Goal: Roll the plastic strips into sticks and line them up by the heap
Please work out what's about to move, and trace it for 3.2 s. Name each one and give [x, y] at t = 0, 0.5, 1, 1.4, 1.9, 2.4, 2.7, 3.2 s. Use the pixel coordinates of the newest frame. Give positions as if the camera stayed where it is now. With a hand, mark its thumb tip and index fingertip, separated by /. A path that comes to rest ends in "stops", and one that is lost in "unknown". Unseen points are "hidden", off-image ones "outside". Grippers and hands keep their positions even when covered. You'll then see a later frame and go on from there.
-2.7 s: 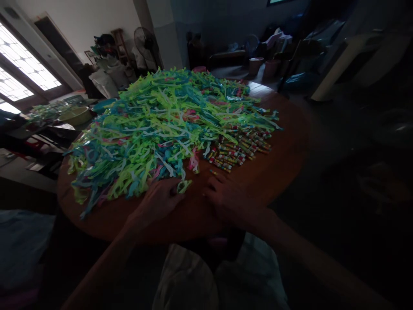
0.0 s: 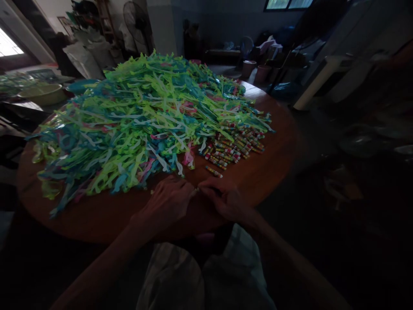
green and white plastic strip: hidden hidden hidden hidden [198, 195] [202, 199] [210, 192] [217, 183]
small multicolored stick: hidden hidden hidden hidden hidden [216, 191] [222, 183] [235, 182]

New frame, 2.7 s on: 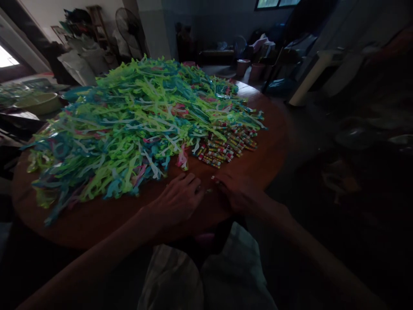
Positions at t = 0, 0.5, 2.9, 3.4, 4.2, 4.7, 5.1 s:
pink plastic strip: [182, 158] [182, 158] [178, 175] hidden hidden hidden hidden
green and white plastic strip: [205, 191] [212, 182] hidden hidden hidden hidden hidden
green and white plastic strip: hidden hidden hidden hidden [194, 186] [200, 181] [204, 179]
small multicolored stick: [217, 183] [229, 181] hidden hidden hidden hidden hidden
left hand: [198, 195]/[199, 195] [199, 186]/[204, 190] unknown
right hand: [223, 186]/[212, 181] [228, 185]/[217, 180] [193, 197]/[190, 199] unknown

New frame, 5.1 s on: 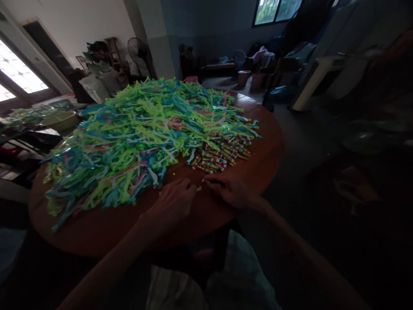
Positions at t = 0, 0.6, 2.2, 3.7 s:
right hand: [209, 184]/[202, 187] [204, 191]/[196, 189] [196, 171]/[192, 171] [190, 194]/[179, 188]

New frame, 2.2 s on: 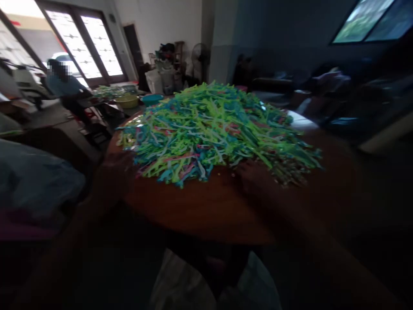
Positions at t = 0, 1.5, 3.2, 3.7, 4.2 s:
lime green plastic strip: hidden hidden hidden [224, 170] [236, 204]
right hand: [243, 178]/[237, 176] [246, 196]/[233, 187] [227, 168]/[221, 157] [235, 183]/[226, 177] [268, 204]/[259, 190]

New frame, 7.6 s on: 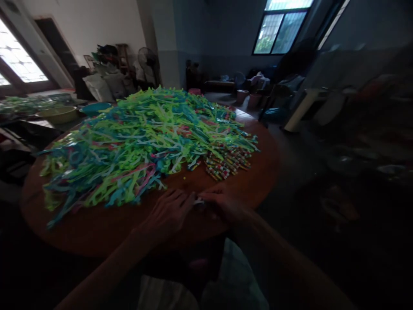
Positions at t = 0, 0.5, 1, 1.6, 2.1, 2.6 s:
pale blue plastic strip: [198, 201] [195, 193] [194, 191] [201, 197] [202, 194] [203, 191]
small multicolored stick: hidden hidden [213, 181] [216, 189] [220, 186] [217, 192]
left hand: [189, 202]/[197, 196] [189, 197]/[194, 189] [194, 191]/[191, 193] [198, 210]/[201, 196] [196, 193]/[196, 196] [196, 196]/[198, 198]
right hand: [200, 193]/[202, 205] [214, 174]/[215, 173] [213, 183]/[209, 181] [213, 193]/[207, 190] [217, 188]/[211, 186] [214, 193]/[205, 194]

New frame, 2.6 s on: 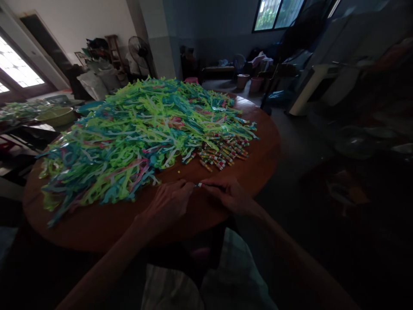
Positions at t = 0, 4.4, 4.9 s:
left hand: [187, 191]/[191, 193] [151, 253]/[140, 246] [168, 170]/[169, 170]
right hand: [204, 187]/[196, 188] [232, 231]/[228, 227] [208, 168]/[204, 169]

